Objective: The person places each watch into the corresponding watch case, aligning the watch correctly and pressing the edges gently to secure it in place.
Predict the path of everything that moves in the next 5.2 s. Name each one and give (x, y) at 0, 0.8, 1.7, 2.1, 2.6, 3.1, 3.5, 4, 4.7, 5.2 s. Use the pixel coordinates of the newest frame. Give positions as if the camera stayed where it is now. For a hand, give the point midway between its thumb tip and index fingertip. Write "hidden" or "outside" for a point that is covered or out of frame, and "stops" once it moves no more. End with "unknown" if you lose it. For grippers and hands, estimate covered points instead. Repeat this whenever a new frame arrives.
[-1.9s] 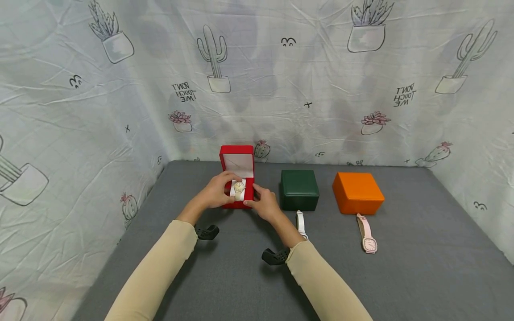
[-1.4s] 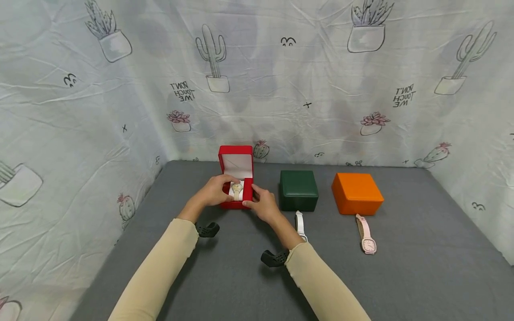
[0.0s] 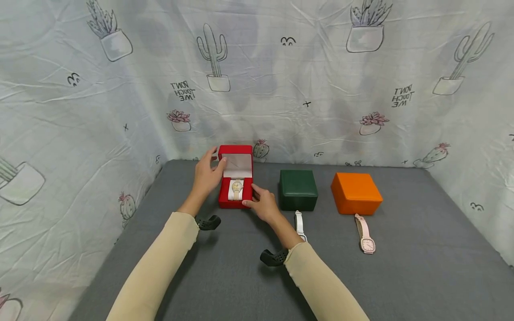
left hand: (218, 152) (224, 152) (228, 162) (229, 167) (228, 176) (226, 184) (226, 188) (226, 192) (226, 192) (232, 188)

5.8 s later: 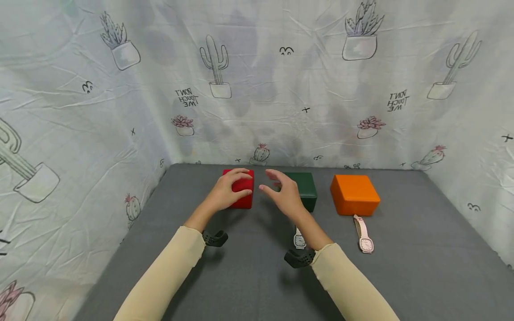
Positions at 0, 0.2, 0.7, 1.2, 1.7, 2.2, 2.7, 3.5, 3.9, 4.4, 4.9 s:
left hand: (249, 184) (255, 185) (267, 188) (278, 191) (290, 197) (294, 197) (294, 196) (295, 194) stops
right hand: (260, 179) (268, 178) (287, 181) (297, 188) (302, 192) (304, 191) (304, 191) (306, 191) (306, 191) (305, 194) (310, 194)

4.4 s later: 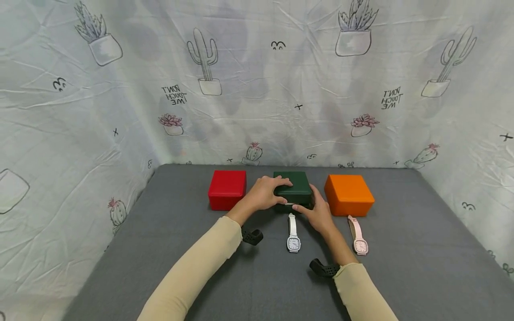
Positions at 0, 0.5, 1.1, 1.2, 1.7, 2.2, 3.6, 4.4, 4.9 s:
green watch box: (292, 192) (292, 192) (292, 191) (292, 191) (292, 187) (288, 180) stops
left hand: (288, 194) (288, 193) (288, 183) (288, 180) (287, 168) (286, 165) (289, 196) stops

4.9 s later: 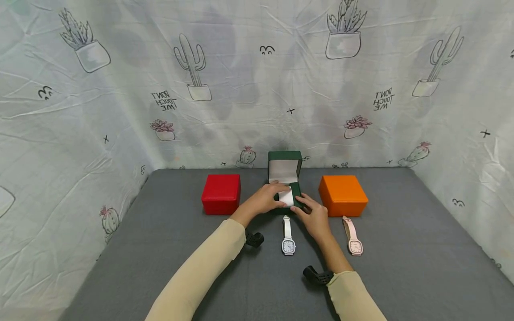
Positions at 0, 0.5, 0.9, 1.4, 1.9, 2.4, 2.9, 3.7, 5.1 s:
white watch cushion: (286, 197) (287, 195) (287, 188) (281, 193) (275, 205) (271, 210) (271, 211) stops
left hand: (286, 198) (288, 197) (290, 193) (283, 198) (277, 210) (272, 216) (271, 217) (271, 217) (266, 217)
right hand: (292, 203) (293, 203) (293, 204) (294, 203) (294, 201) (297, 211) (285, 231) (281, 237) (273, 233)

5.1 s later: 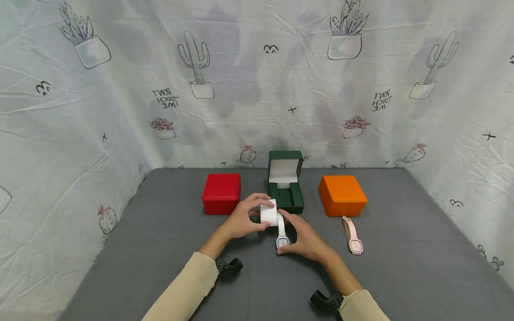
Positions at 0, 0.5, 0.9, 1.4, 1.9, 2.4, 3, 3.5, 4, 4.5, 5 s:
white watch cushion: (268, 212) (269, 212) (267, 210) (267, 210) (272, 213) (278, 213) (285, 216) (285, 218) (286, 220) stops
white wristwatch: (282, 235) (282, 234) (282, 239) (285, 231) (291, 220) (296, 217) (298, 216) (295, 219) stops
left hand: (268, 216) (269, 215) (267, 213) (267, 213) (273, 216) (279, 217) (285, 223) stops
right hand: (275, 232) (276, 233) (275, 237) (277, 232) (285, 216) (288, 216) (290, 212) (290, 214) stops

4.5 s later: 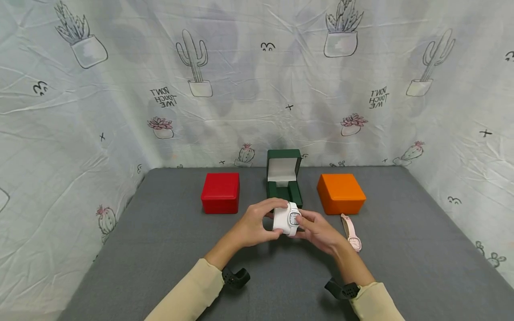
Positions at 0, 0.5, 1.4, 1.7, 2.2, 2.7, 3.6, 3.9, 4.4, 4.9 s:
white watch cushion: (284, 218) (281, 220) (286, 214) (286, 214) (288, 211) (290, 219) (291, 217) (291, 217) (290, 212) (288, 202)
white wristwatch: (293, 218) (291, 219) (294, 214) (291, 214) (294, 211) (294, 220) (294, 218) (294, 218) (292, 212) (289, 200)
left hand: (284, 219) (283, 219) (284, 216) (285, 215) (282, 212) (286, 220) (287, 218) (287, 220) (288, 215) (286, 202)
right hand: (288, 215) (287, 214) (293, 203) (291, 205) (293, 202) (291, 209) (292, 207) (292, 208) (292, 203) (291, 196)

